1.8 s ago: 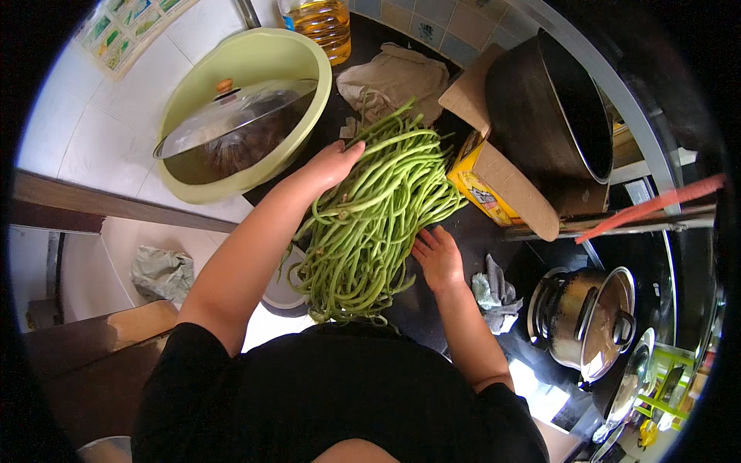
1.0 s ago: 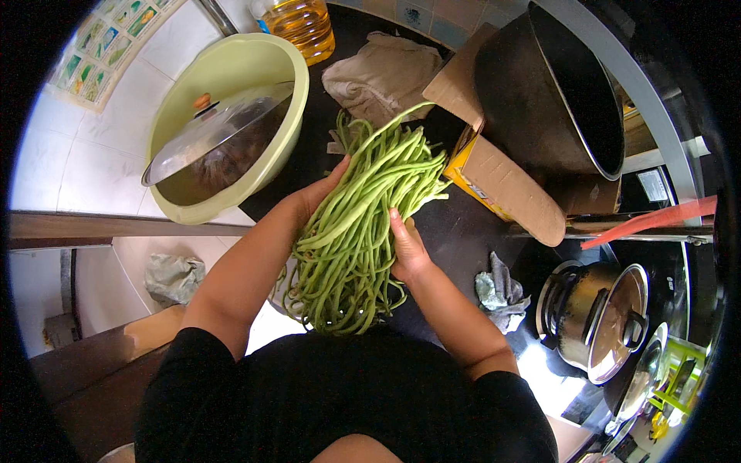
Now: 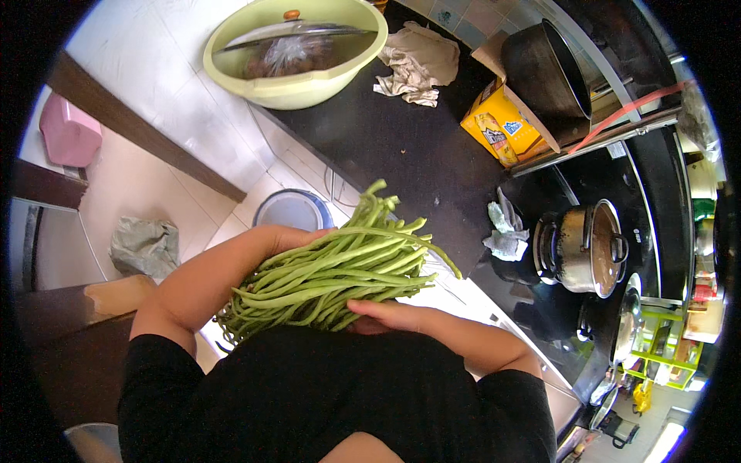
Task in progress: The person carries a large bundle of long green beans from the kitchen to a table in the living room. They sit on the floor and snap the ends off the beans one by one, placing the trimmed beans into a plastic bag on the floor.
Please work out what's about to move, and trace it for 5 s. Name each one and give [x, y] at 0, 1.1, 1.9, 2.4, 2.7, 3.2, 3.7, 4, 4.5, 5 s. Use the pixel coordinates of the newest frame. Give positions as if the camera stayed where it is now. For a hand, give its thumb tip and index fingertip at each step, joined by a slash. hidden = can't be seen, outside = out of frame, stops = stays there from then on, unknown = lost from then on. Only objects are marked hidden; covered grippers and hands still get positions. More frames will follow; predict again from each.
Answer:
bundle of long green beans: [330, 275] [353, 367] [159, 332] [100, 215] [94, 162] [73, 148] [61, 139] [57, 136] [39, 167] [28, 190]
blue and grey cloth: [506, 228] [506, 220] [252, 189] [136, 143] [112, 126] [136, 77] [130, 78] [91, 104] [64, 146] [45, 179]
left hand: [335, 233]/[343, 263] [360, 356]/[358, 341] [146, 305]/[172, 310] [98, 193]/[113, 198] [90, 152]/[103, 154] unknown
right hand: [346, 300]/[330, 302] [505, 239]/[514, 223] [255, 164]/[239, 171] [137, 123]/[135, 131] [113, 109]/[111, 116] [137, 67]/[132, 73] [130, 70]/[128, 77] [88, 99]/[88, 106] [61, 142]/[63, 145] [43, 175]/[44, 177]

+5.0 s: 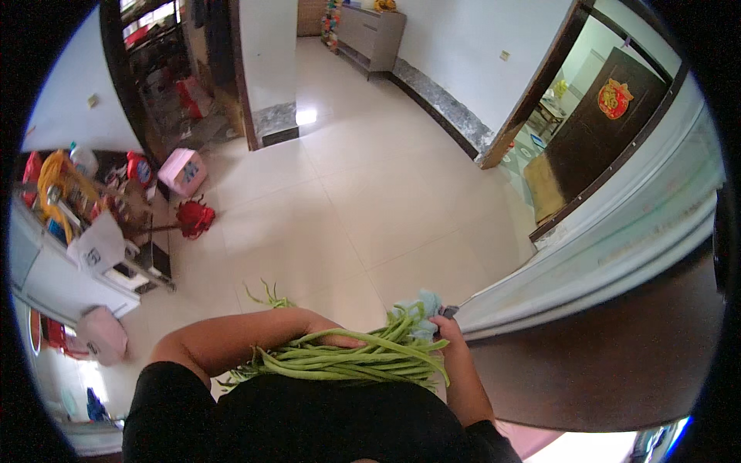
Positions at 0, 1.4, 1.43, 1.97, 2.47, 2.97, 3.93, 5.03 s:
bundle of long green beans: [345, 357] hidden hidden hidden hidden hidden hidden [564, 98]
blue and grey cloth: [419, 315] [514, 239] [516, 236] [538, 249] [583, 192] [597, 167] [582, 146] [576, 146]
dark wooden door with red decoration: [585, 139] [585, 139] [585, 139] [585, 139] [585, 139] [594, 109] [593, 104] hidden
right hand: [431, 316]/[427, 311] [528, 223]/[524, 223] [530, 222]/[526, 222] [548, 229]/[544, 232] [591, 180]/[589, 181] [598, 155]/[602, 160] [584, 136]/[585, 136] [576, 134]/[575, 136]

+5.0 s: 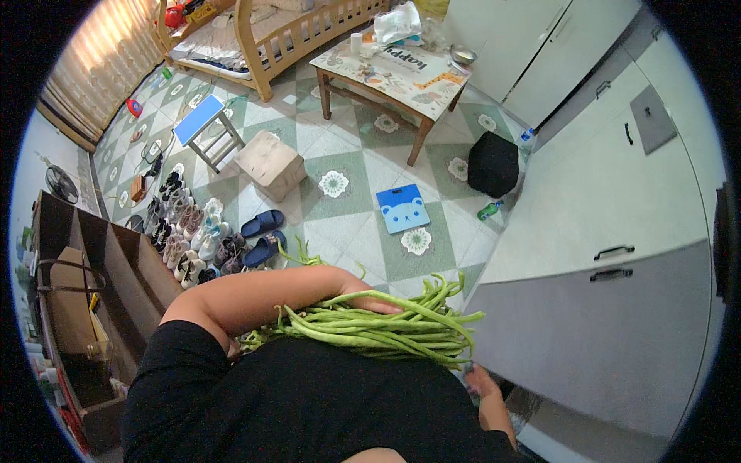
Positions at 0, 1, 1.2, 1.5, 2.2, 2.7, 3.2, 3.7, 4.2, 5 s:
bundle of long green beans: [370, 325] [336, 84] [337, 57] [343, 43] [319, 27] hidden hidden hidden [306, 50] [329, 44]
blue and grey cloth: [471, 382] [449, 148] [439, 119] [419, 94] stops
small white bottle: [355, 43] [355, 43] [355, 43] [355, 43] [358, 43] [386, 36] [424, 45] stops
crumpled white tissue: [368, 51] [368, 51] [368, 51] [368, 51] [368, 51] [368, 51] [368, 51] [370, 52] [343, 63] [404, 64]
left hand: [407, 316]/[407, 319] [346, 70]/[351, 87] [343, 47]/[347, 61] [343, 36]/[346, 48] [319, 20]/[324, 33] unknown
right hand: [470, 376]/[469, 369] [445, 124]/[445, 126] [439, 96]/[442, 101] [411, 62]/[418, 64] [355, 42]/[362, 37] [385, 37]/[393, 31] [423, 43]/[432, 40] [367, 57]/[372, 51] [343, 67]/[343, 63] [401, 70]/[401, 63]

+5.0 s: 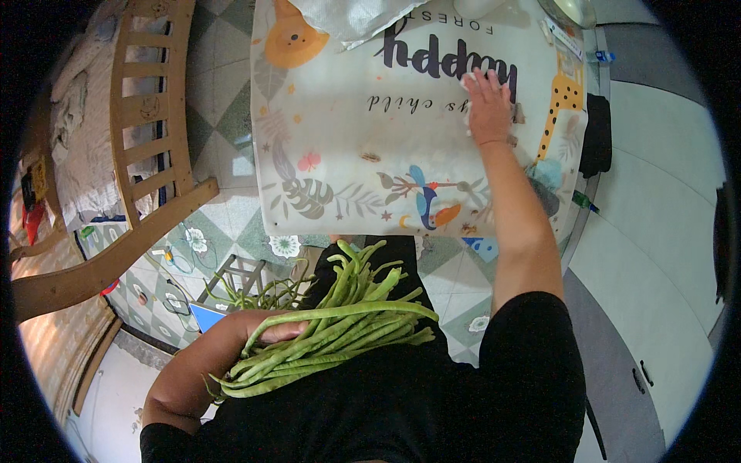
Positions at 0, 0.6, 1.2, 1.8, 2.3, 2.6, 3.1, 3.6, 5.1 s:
bundle of long green beans: [336, 330] [346, 321] [340, 327] [354, 309] [355, 283] [369, 262] [392, 214] [424, 114] [376, 127]
crumpled white tissue: [472, 95] [414, 71] [399, 206] [494, 112] [500, 82] [500, 82] [500, 82] hidden hidden
left hand: [308, 325]/[334, 331] [312, 316]/[325, 324] [324, 319]/[339, 325] [344, 306]/[355, 312] [327, 292]/[337, 281] [365, 266]/[376, 257] [451, 159]/[440, 176] [398, 88]/[394, 64] [315, 310]/[297, 301]
right hand: [465, 107]/[457, 82] [416, 86]/[403, 66] [399, 220]/[389, 208] [507, 134]/[489, 111] [521, 196]/[531, 177] [512, 193]/[524, 179] [469, 255]/[438, 228] [510, 168]/[498, 162] [407, 273]/[408, 265]

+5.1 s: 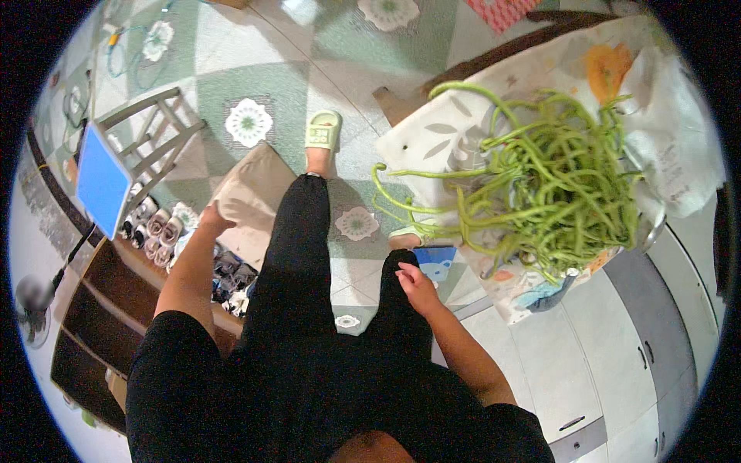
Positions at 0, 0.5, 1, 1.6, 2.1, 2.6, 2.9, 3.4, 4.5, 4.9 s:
beige cube stool: [255, 199] [341, 223] hidden hidden hidden hidden hidden hidden hidden hidden
single long green bean: hidden hidden hidden [528, 292] [512, 313] [507, 308] [514, 311] [495, 316] [485, 296] [488, 295]
single pale green bean: hidden hidden hidden hidden hidden [498, 267] [508, 252] [501, 271] stops
left hand: [233, 226]/[216, 198] [273, 232]/[258, 218] [284, 189]/[275, 177] [335, 141]/[345, 127] [423, 283]/[431, 278] [473, 298]/[483, 289] [487, 267]/[495, 258] [479, 306]/[483, 298] [426, 285]/[430, 287] [412, 267]/[416, 263]
right hand: [401, 276]/[401, 266] [398, 256]/[398, 251] [400, 208]/[400, 201] [508, 270]/[514, 259] [517, 318]/[515, 308] [504, 303]/[505, 295] [510, 310]/[508, 303] [483, 308]/[487, 307] [502, 298]/[493, 288] [521, 313]/[518, 298]

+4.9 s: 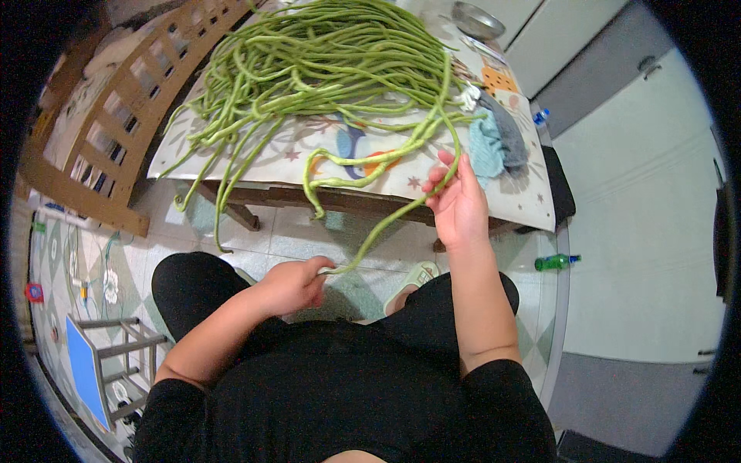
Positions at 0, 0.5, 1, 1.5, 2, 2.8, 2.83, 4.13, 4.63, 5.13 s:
single long green bean: [417, 203] [409, 210] [427, 264] [358, 235] [359, 249] [377, 222] [374, 221] [409, 240] [417, 232] [349, 284]
single pale green bean: [370, 160] [370, 160] [370, 160] [370, 160] [370, 160] [370, 160] [361, 161] [383, 220] [394, 232] [336, 223]
left hand: [320, 282]/[327, 279] [253, 233]/[259, 246] [204, 218]/[215, 217] [309, 227]/[315, 230] [320, 244]/[316, 254] [308, 213]/[320, 222] [312, 209]/[324, 217] [293, 274]/[308, 269] [270, 236]/[283, 233] [345, 245]/[346, 247]
right hand: [468, 158]/[441, 157] [517, 158]/[497, 159] [456, 204]/[426, 232] [362, 247]/[366, 253] [356, 257]/[362, 254] [377, 209]/[372, 229] [375, 210]/[371, 230] [423, 185]/[402, 195] [410, 199]/[380, 206] [347, 282]/[335, 273]

